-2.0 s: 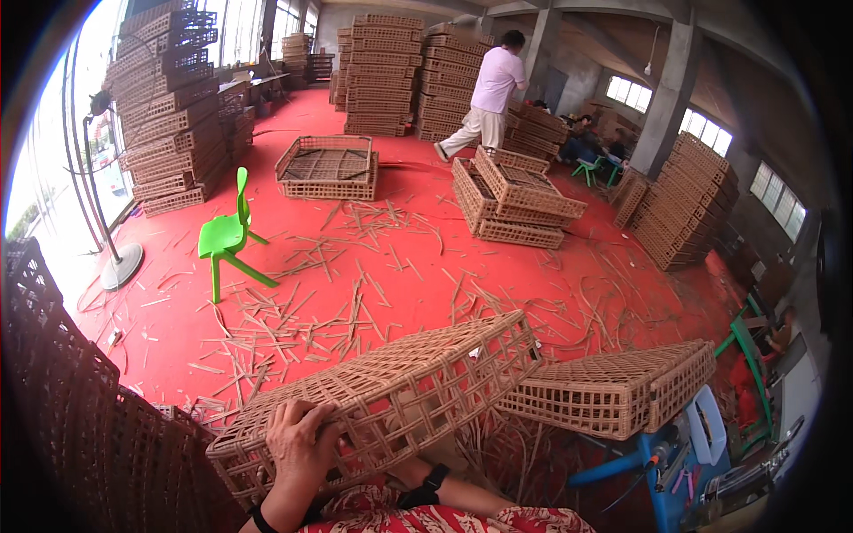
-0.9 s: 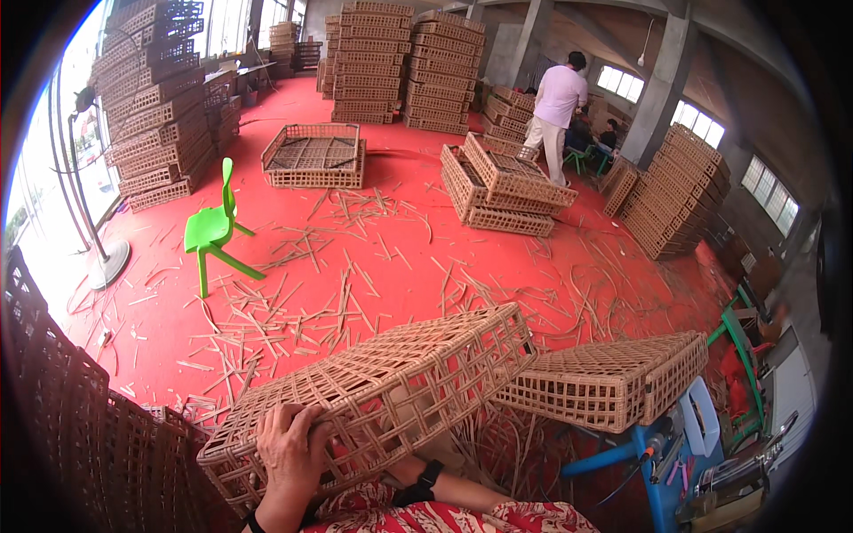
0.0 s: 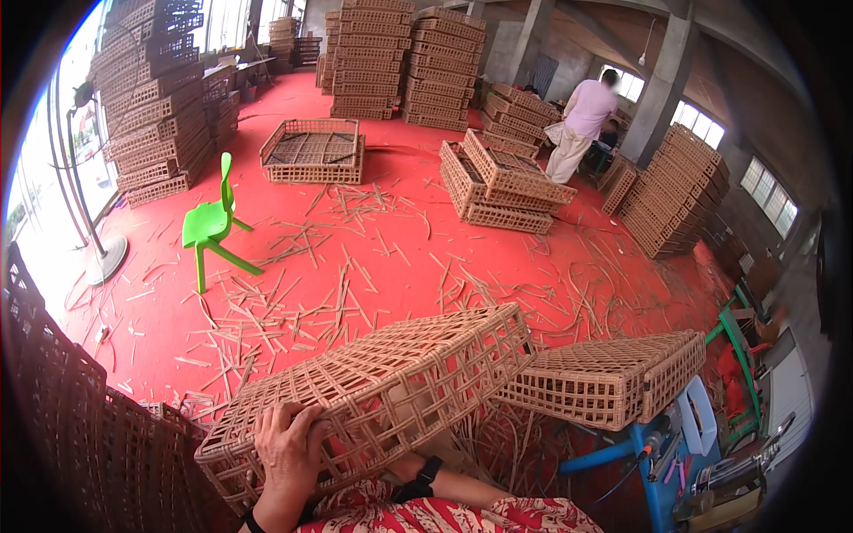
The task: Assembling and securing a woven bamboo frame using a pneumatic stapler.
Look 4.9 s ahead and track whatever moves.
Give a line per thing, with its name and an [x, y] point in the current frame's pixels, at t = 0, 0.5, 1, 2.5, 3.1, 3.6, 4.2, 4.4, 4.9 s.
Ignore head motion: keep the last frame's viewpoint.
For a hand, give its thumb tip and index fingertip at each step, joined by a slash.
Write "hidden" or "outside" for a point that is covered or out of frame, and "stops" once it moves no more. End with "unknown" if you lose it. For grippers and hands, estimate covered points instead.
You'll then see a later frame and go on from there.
woven bamboo basket frame: [371, 397] [370, 397] [373, 397] [326, 303] [320, 297] [333, 313] [362, 344] [390, 340] [411, 328]
left hand: [323, 428]/[318, 411] [322, 428]/[317, 412] [323, 427]/[318, 411] [257, 258]/[254, 258] [248, 251]/[245, 254] [259, 287]/[258, 281] [289, 332]/[286, 322] [333, 325]/[328, 316] [347, 303]/[342, 295]
right hand: [374, 472]/[359, 448] [378, 477]/[362, 456] [372, 473]/[356, 453] [407, 440]/[397, 431] [459, 441]/[461, 422] [424, 309]/[396, 308] [455, 323]/[434, 318] [491, 326]/[466, 319] [492, 326]/[469, 326]

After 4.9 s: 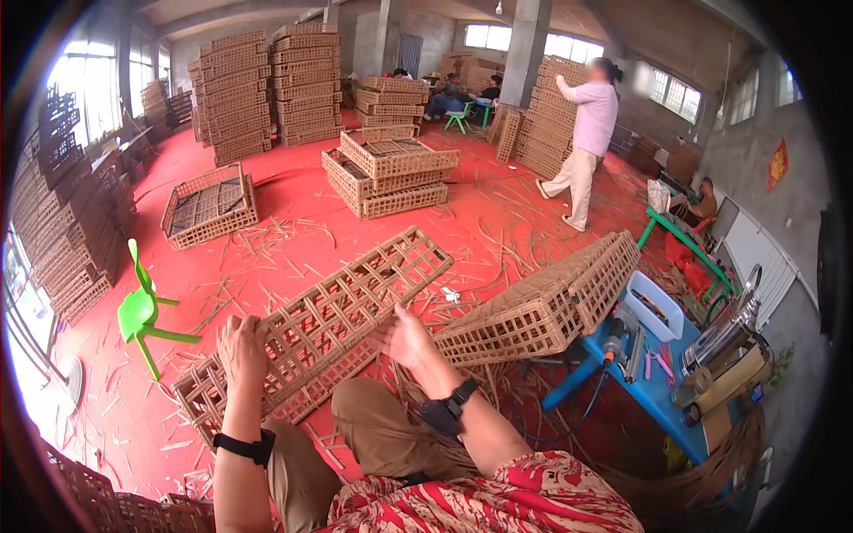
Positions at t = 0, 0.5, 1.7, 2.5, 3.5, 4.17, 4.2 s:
woven bamboo basket frame: [323, 330] [312, 333] [316, 335] [325, 327] [319, 353] [302, 414] [302, 415]
gray pneumatic stapler: [622, 338] [622, 338] [622, 338] [616, 330] [600, 332] [281, 403] [282, 401]
left hand: [260, 330]/[255, 325] [264, 323]/[259, 321] [247, 321]/[242, 317] [254, 342]/[248, 329] [274, 344]/[254, 327] [311, 380]/[289, 361] [313, 381]/[294, 364]
right hand: [396, 301]/[378, 310] [415, 343]/[407, 349] [606, 291]/[619, 283] [604, 317]/[625, 315] [620, 327]/[638, 294] [381, 398]/[381, 375] [378, 398]/[379, 376]

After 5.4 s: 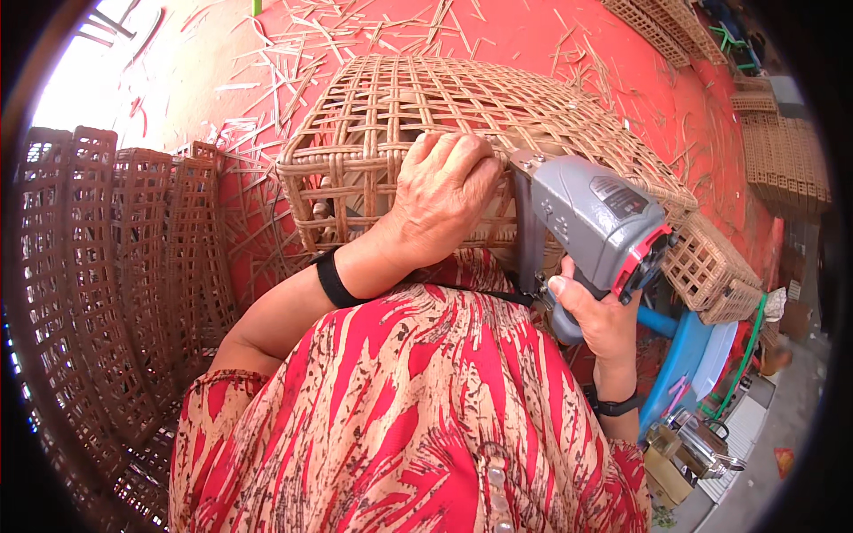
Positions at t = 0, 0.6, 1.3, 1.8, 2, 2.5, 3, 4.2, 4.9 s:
woven bamboo basket frame: [467, 147] [464, 138] [463, 135] [462, 136] [461, 137] [459, 136] [458, 136] [518, 181] [518, 181]
gray pneumatic stapler: [584, 233] [584, 243] [571, 258] [563, 263] [562, 266] [561, 266] [558, 257] [700, 296] [666, 278]
left hand: [485, 186]/[494, 167] [487, 196]/[496, 175] [485, 197]/[495, 178] [488, 189]/[489, 173] [491, 190]/[488, 161] [492, 190]/[491, 163] [491, 184]/[489, 153] [553, 266]/[574, 184] [646, 361]/[641, 278]
right hand: [558, 278]/[575, 250] [553, 311]/[570, 280] [547, 326]/[555, 286] [535, 331]/[561, 257] [528, 328]/[557, 259] [530, 333]/[558, 270] [525, 323]/[555, 262] [677, 342]/[683, 297] [654, 266]/[665, 251]

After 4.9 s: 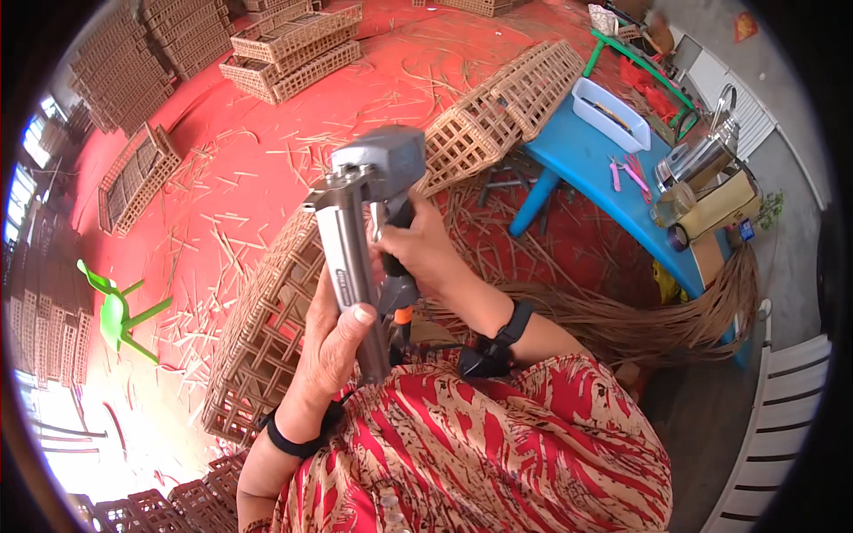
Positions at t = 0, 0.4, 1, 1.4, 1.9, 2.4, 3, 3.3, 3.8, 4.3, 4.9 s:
gray pneumatic stapler: [371, 227] [346, 204] [289, 237] [311, 210] [346, 191] [326, 208] [308, 185] [312, 185] [316, 192] [303, 202] [292, 219]
white plastic staple tub: [610, 116] [610, 116] [610, 116] [610, 116] [610, 116] [610, 116] [612, 116] [613, 119] [599, 136] [589, 135] [589, 135]
left hand: [363, 305]/[369, 251] [332, 253]/[377, 259] [360, 253]/[362, 242] [352, 239]/[359, 233] [316, 208]/[331, 218] [295, 231]/[338, 221] [258, 216]/[319, 206] [270, 208]/[325, 205] [273, 211]/[325, 208] [253, 225]/[316, 211] [249, 228]/[309, 202]
right hand: [366, 233]/[372, 208] [354, 204]/[349, 178] [305, 234]/[285, 194] [295, 202]/[288, 170] [316, 177]/[302, 157] [341, 193]/[330, 173] [575, 100]/[588, 84] [570, 115]/[581, 115] [603, 175]/[604, 171] [576, 136]/[578, 135] [572, 79]/[570, 81]

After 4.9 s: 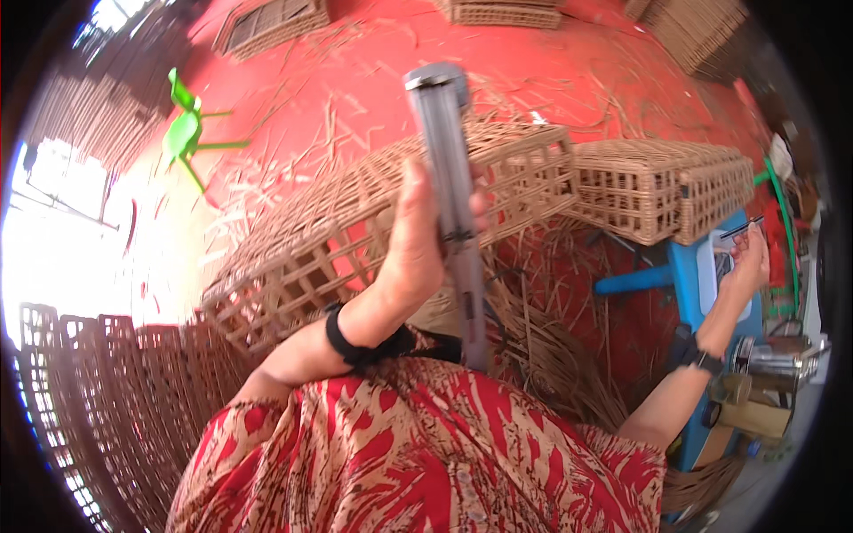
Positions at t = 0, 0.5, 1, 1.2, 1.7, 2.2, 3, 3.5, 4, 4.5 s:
gray pneumatic stapler: [446, 180] [427, 204] [439, 197] [444, 203] [443, 196] [436, 181] [438, 130] [437, 127] [442, 126] [452, 130]
long staple strip: [741, 228] [464, 179] [466, 174] hidden hidden hidden hidden hidden hidden hidden
left hand: [392, 160]/[474, 171] [395, 171]/[482, 167] [415, 171]/[500, 184] [423, 183]/[496, 199] [390, 166]/[460, 176] [358, 145]/[447, 156] [383, 71]/[439, 96] [378, 76]/[439, 95] [386, 80]/[444, 96] [395, 79]/[449, 98]
right hand: [753, 225]/[749, 223] [472, 166]/[474, 161] [469, 178]/[478, 166] [468, 189]/[480, 176] [543, 203]/[550, 184] [706, 285]/[715, 277] [707, 343]/[709, 332] [724, 294]/[723, 288] [735, 285]/[736, 275] [720, 275]/[719, 270]

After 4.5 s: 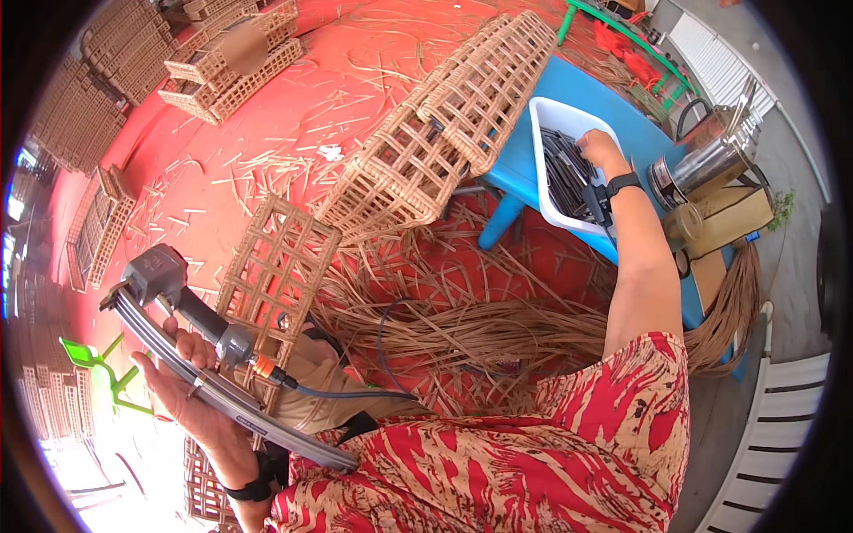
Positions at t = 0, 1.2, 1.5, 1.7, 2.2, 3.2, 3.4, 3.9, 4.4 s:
gray pneumatic stapler: [191, 340] [167, 376] [147, 414] [147, 425] [156, 425] [150, 435] [150, 436] [156, 432] [158, 436]
short staple strip: hidden hidden [112, 372] [105, 400] [101, 386] [104, 402] hidden hidden hidden
left hand: [132, 357]/[172, 317] [132, 379]/[166, 341] [118, 431]/[144, 375] [122, 444]/[143, 383] [136, 443]/[156, 391] [139, 453]/[157, 409] [138, 455]/[155, 406] [131, 449]/[146, 389] [125, 458]/[148, 397]
right hand: [584, 147]/[579, 143] [250, 148]/[255, 127] [110, 376]/[92, 348] [101, 404]/[88, 381] [101, 389]/[92, 374] [107, 404]/[100, 396] [101, 393]/[97, 381] [202, 477]/[102, 405] [144, 435]/[78, 356]

